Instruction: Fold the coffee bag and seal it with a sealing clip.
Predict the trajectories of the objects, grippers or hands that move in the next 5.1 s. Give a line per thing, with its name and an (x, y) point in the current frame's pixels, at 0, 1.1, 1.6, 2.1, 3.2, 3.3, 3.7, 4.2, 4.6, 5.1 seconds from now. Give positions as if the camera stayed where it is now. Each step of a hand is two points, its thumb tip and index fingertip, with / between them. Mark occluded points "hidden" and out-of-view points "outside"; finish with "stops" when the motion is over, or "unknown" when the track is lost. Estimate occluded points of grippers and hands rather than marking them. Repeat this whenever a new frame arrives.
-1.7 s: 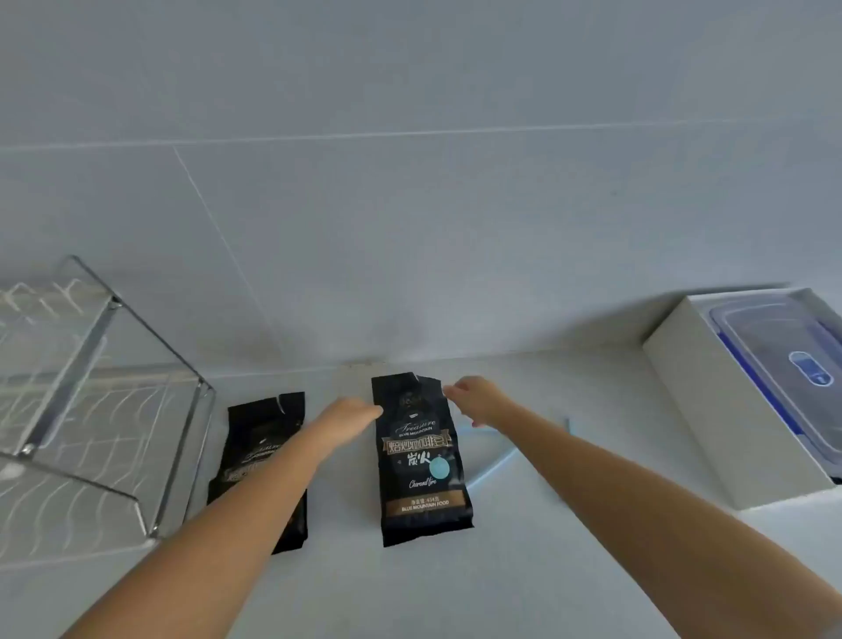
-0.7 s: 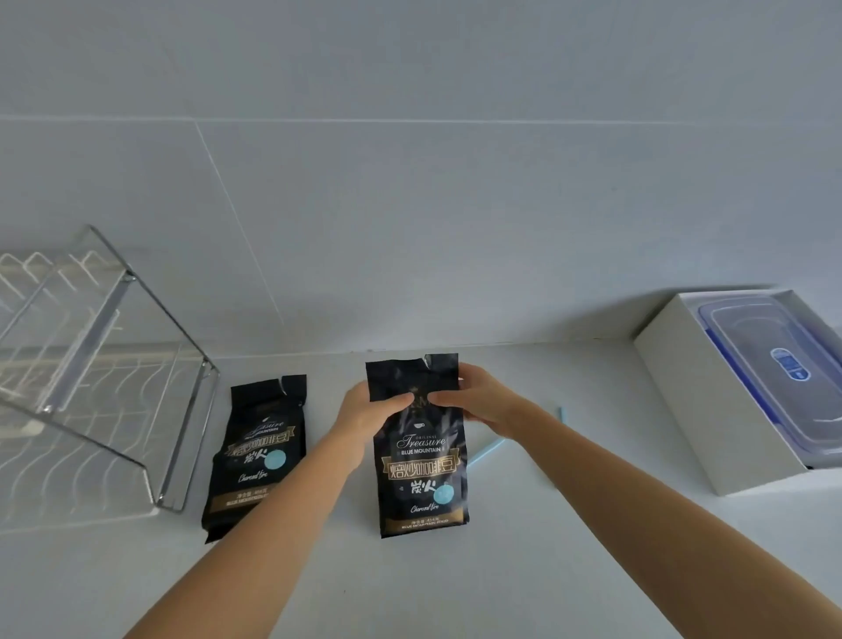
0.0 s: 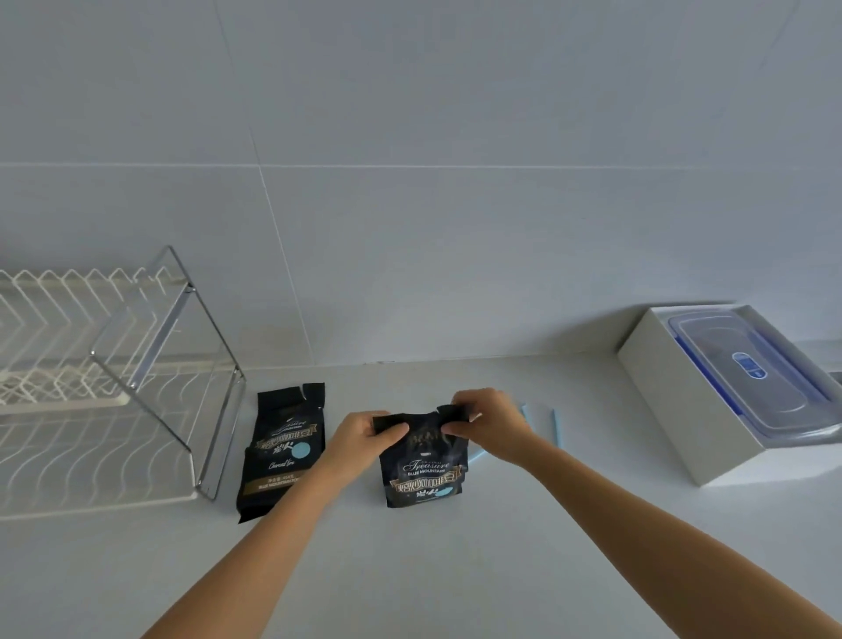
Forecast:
black coffee bag: (424, 458) (421, 441) (423, 455) (423, 466) (423, 463) (425, 464) (424, 463) (423, 458) (425, 466) (429, 466)
left hand: (406, 431)/(412, 430) (387, 399)/(385, 415) (411, 436)/(405, 408) (405, 445)/(406, 437) (414, 437)/(403, 433) (420, 439)/(410, 431) (419, 424)/(412, 427) (397, 428)/(397, 427) (403, 433)/(387, 428) (409, 424)/(416, 426)
right hand: (444, 431)/(447, 428) (444, 403)/(453, 387) (448, 446)/(440, 415) (449, 442)/(441, 431) (438, 441)/(445, 434) (440, 440)/(445, 434) (427, 424)/(426, 422) (452, 424)/(448, 420) (457, 430)/(451, 420) (453, 422)/(442, 426)

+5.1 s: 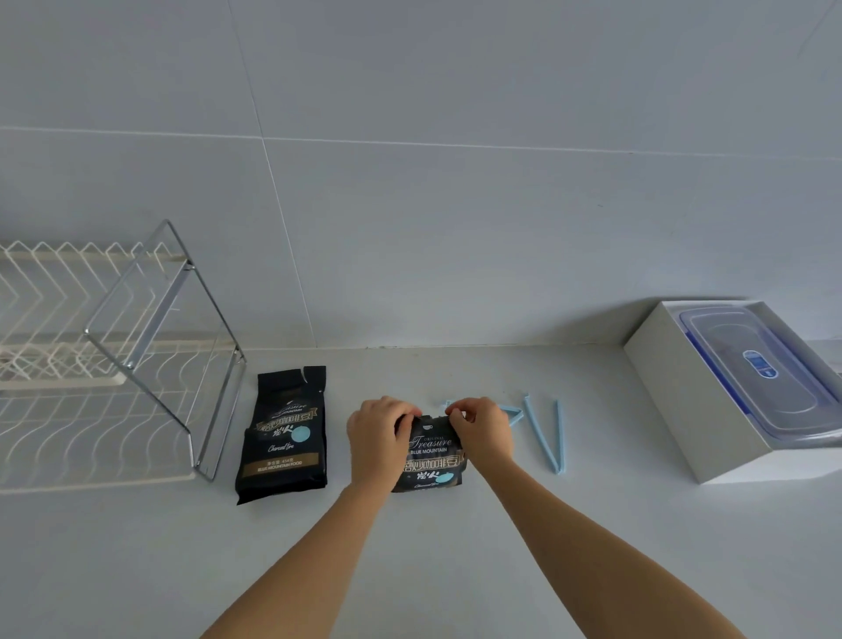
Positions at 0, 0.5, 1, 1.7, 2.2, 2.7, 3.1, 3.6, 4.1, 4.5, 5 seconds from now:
light blue sealing clip: (549, 435) (549, 435) (549, 435) (549, 435) (549, 428) (541, 418) (501, 419) (469, 419) (443, 417) (443, 414) (432, 412)
left hand: (411, 412)/(418, 414) (422, 441)/(415, 425) (421, 436)/(415, 431) (440, 432)/(442, 420) (433, 429)/(435, 417) (436, 428)/(433, 407) (428, 429)/(427, 416) (429, 419)/(430, 411) (433, 412)/(431, 404) (433, 411)/(431, 410) (426, 415)/(428, 406)
right hand: (455, 411)/(443, 415) (441, 428)/(441, 417) (443, 434)/(448, 433) (444, 435)/(443, 425) (530, 464)/(551, 450) (555, 455)/(557, 451) (526, 442)/(528, 435) (498, 423)/(494, 419) (463, 422)/(472, 398) (448, 423)/(456, 392) (433, 420)/(427, 407)

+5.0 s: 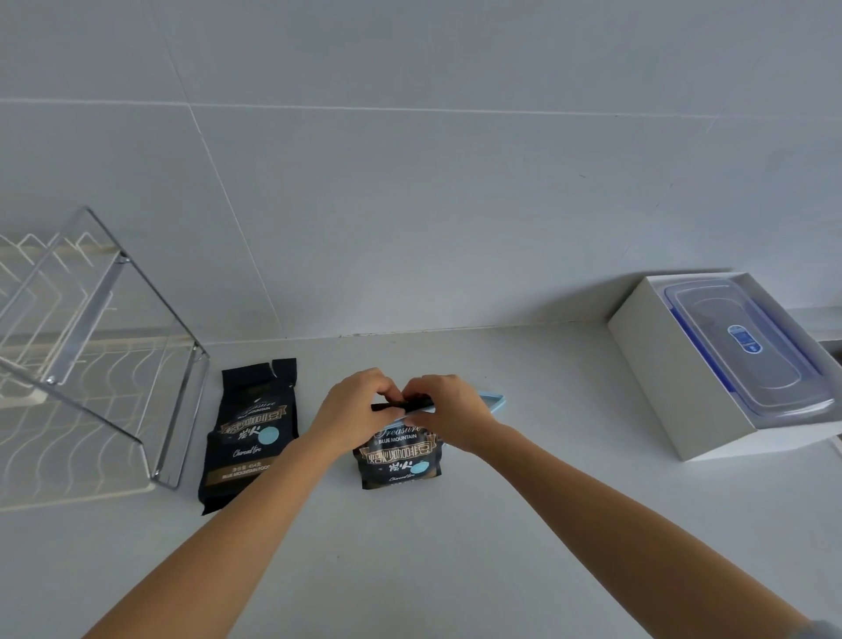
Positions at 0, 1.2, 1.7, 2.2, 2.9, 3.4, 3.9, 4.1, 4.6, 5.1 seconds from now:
light blue sealing clip: (404, 412) (357, 430) (357, 427) (395, 410) (403, 405) (400, 406) (376, 414) (365, 414) (369, 411) (400, 406)
left hand: (401, 411)/(402, 402) (357, 442)/(353, 435) (352, 435)/(349, 424) (382, 418)/(382, 404) (424, 399)/(424, 402) (385, 408)/(387, 403) (378, 416)/(377, 411) (371, 415)/(373, 413) (372, 419)/(371, 415) (437, 404)/(429, 396)
right hand: (409, 417)/(402, 403) (356, 431)/(356, 428) (354, 426)/(356, 422) (419, 415)/(411, 399) (426, 413)/(421, 398) (406, 410)/(402, 394) (366, 406)/(367, 397) (360, 405)/(362, 407) (361, 404)/(359, 403) (437, 408)/(432, 395)

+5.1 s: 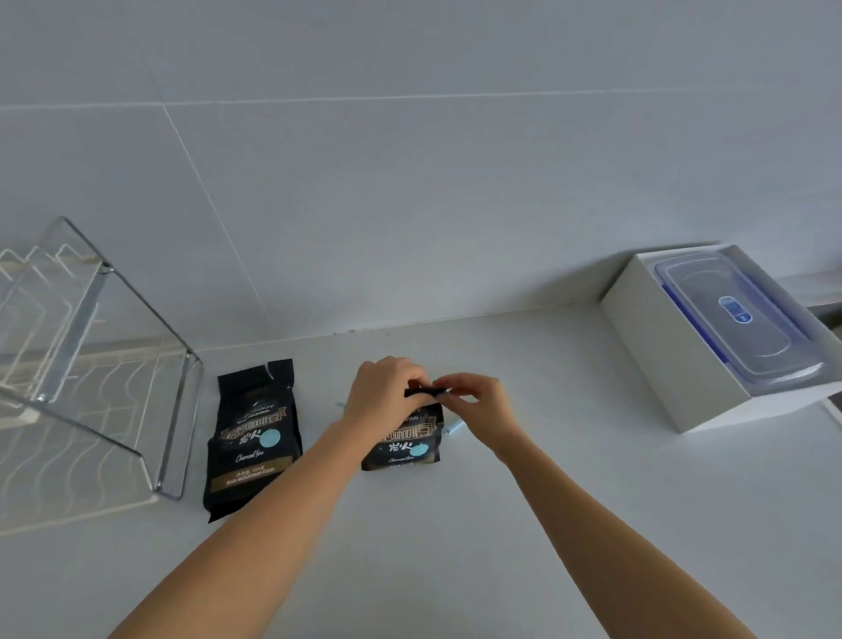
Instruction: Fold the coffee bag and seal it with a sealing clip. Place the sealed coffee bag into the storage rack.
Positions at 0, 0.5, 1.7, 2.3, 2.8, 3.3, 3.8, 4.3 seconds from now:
black coffee bag: (407, 433) (404, 434) (265, 303) outside outside outside outside outside
light blue sealing clip: (401, 399) (400, 401) (255, 243) outside outside outside outside outside
left hand: (437, 394)/(430, 387) (430, 394)/(427, 394) (232, 328)/(211, 290) outside outside outside outside outside
right hand: (438, 398)/(432, 386) (432, 399)/(430, 391) (295, 326)/(302, 277) outside outside outside outside outside

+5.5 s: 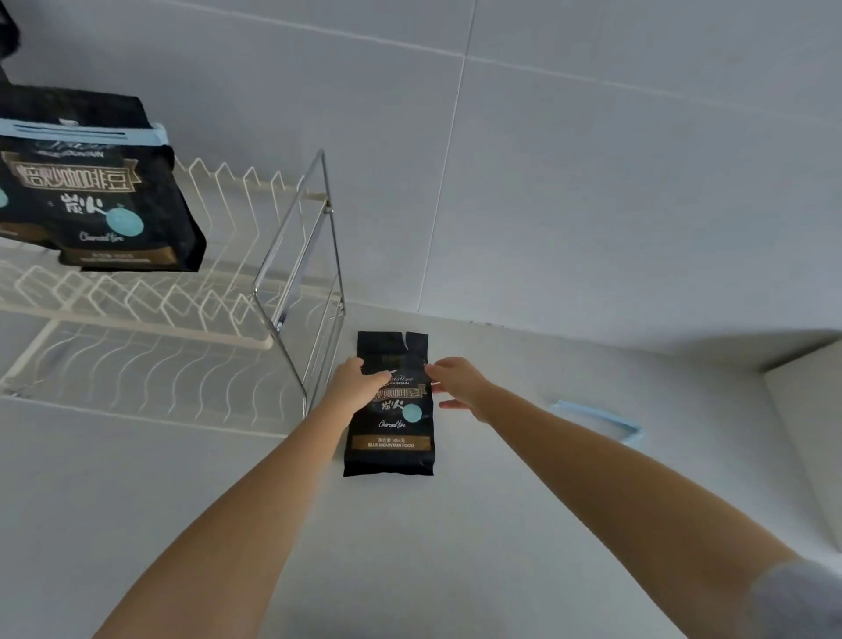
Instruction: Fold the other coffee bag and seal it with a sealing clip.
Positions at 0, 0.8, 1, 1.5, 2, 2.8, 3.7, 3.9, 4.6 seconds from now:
black coffee bag: (391, 403) (438, 393) (453, 402) (451, 413) (454, 415) (461, 445) (461, 436) stops
left hand: (392, 372)/(370, 366) (428, 385)/(429, 372) (458, 384)/(459, 373) (441, 397)/(441, 383) (444, 405)/(446, 391) (456, 440)/(455, 417) (451, 417)/(423, 388) (447, 411)/(410, 369) (446, 433)/(417, 362)
right hand: (428, 367)/(431, 371) (465, 389)/(471, 389) (479, 381)/(477, 374) (481, 400)/(475, 385) (477, 417)/(472, 407) (496, 436)/(486, 415) (490, 425)/(510, 371) (489, 440)/(514, 372) (491, 430)/(486, 395)

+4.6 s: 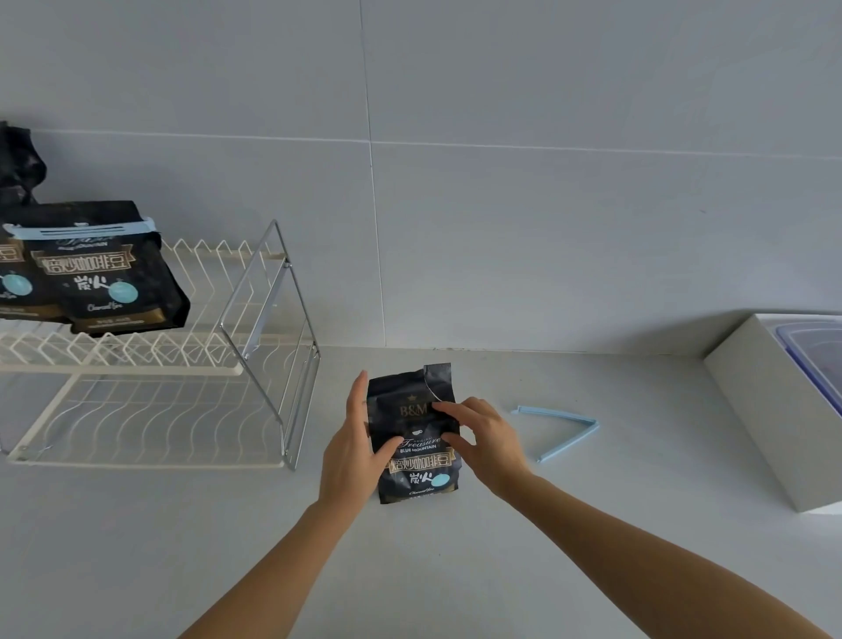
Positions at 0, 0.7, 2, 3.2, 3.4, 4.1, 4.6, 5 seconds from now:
black coffee bag: (416, 435) (418, 466) (421, 469) (421, 478) (419, 481) (433, 498) (433, 488) (434, 488)
light blue sealing clip: (562, 428) (562, 428) (562, 428) (562, 428) (562, 428) (562, 428) (562, 428) (556, 445)
left hand: (403, 436)/(365, 373) (394, 444)/(390, 444) (402, 451)/(394, 446) (410, 460)/(408, 443) (404, 465)/(403, 456) (433, 458)/(429, 465) (434, 459)/(426, 455) (432, 457)/(424, 453)
right hand: (445, 430)/(438, 400) (448, 430)/(443, 430) (438, 435)/(440, 433) (439, 456)/(432, 443) (431, 459)/(430, 450) (445, 469)/(450, 463) (532, 445)/(522, 409) (555, 460)/(561, 418)

